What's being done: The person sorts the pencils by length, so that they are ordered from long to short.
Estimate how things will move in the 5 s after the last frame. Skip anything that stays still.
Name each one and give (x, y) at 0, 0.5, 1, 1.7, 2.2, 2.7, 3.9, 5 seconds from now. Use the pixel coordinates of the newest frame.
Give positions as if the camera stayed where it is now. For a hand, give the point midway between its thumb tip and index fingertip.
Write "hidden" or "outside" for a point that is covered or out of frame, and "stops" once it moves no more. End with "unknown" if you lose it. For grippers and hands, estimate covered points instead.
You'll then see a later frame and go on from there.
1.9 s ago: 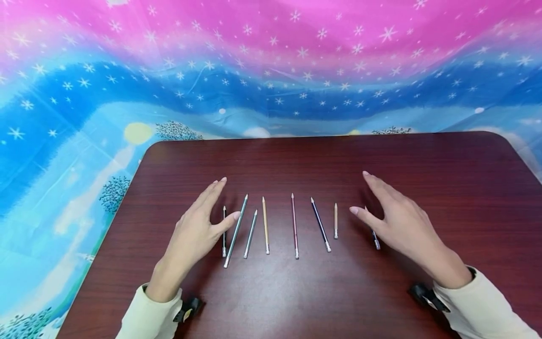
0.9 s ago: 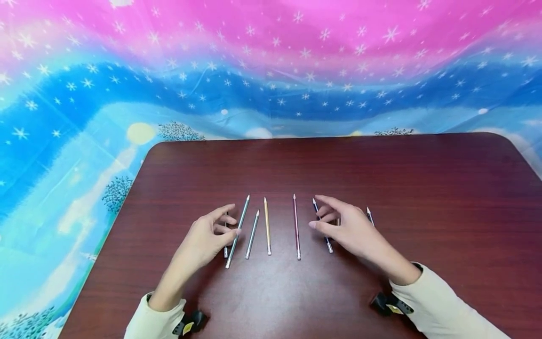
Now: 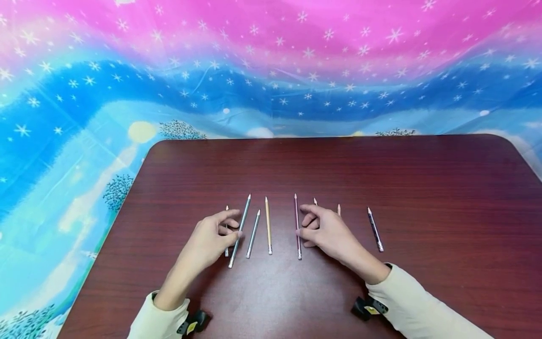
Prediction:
long teal pencil: (240, 231) (243, 231) (245, 231) (245, 231) (245, 230) (244, 227) (251, 198) (256, 166)
pink pencil: (297, 226) (296, 227) (296, 226) (297, 225) (297, 225) (298, 224) (295, 203) (291, 182)
left hand: (242, 223) (246, 225) (249, 227) (248, 226) (247, 226) (244, 224) (253, 193) (259, 162)
right hand: (300, 221) (298, 222) (298, 222) (301, 225) (301, 224) (300, 224) (296, 202) (293, 179)

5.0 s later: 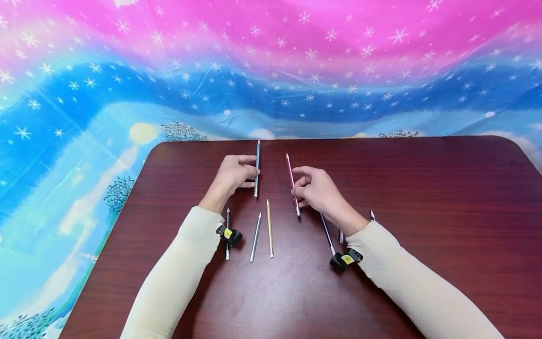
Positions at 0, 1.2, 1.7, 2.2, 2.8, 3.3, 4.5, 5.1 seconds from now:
pink pencil: (293, 185) (292, 186) (290, 185) (291, 184) (289, 183) (285, 174) (268, 168) (267, 169)
right hand: (295, 181) (294, 181) (292, 181) (292, 180) (291, 179) (287, 170) (269, 163) (268, 164)

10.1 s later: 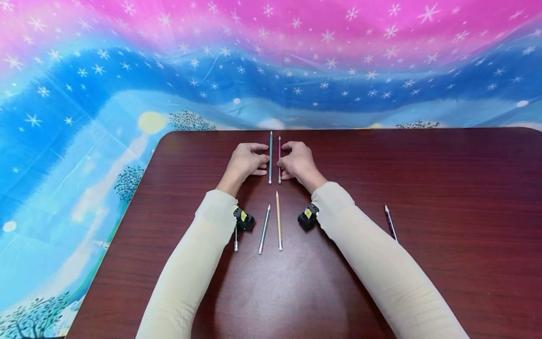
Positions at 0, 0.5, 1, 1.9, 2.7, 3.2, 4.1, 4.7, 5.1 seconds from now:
left hand: (272, 151) (272, 151) (270, 150) (255, 166) (270, 200) (277, 216) (289, 211) (294, 213) (295, 213)
right hand: (282, 155) (282, 154) (286, 151) (303, 159) (323, 179) (334, 195) (335, 211) stops

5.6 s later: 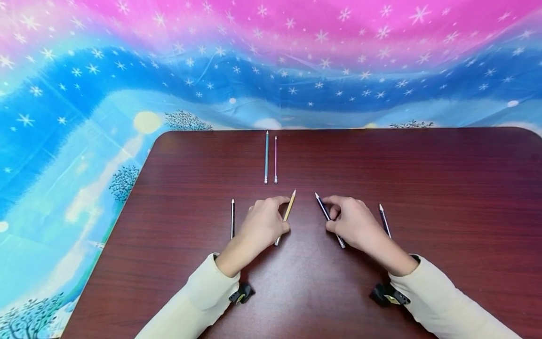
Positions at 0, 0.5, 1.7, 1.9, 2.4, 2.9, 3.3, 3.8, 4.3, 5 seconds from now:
long yellow pencil: (285, 218) (287, 212) (287, 165) stops
long dark blue pencil: (329, 220) (330, 216) (324, 199) (326, 200) (329, 199) (329, 199) (331, 199) (330, 199) (330, 199) (323, 189)
left hand: (290, 214) (291, 209) (290, 161) (291, 157) stops
right hand: (330, 212) (331, 208) (326, 191) (327, 192) (329, 191) (330, 191) (332, 191) (331, 191) (331, 192) (325, 181)

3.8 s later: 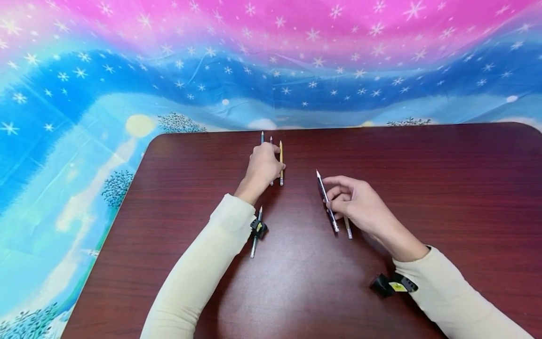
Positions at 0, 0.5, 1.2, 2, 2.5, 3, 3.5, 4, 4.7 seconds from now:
long dark blue pencil: (327, 201) (327, 201) (319, 190) (306, 172) (298, 165) (293, 163) stops
right hand: (327, 193) (327, 193) (321, 182) (308, 165) (300, 159) (296, 156) stops

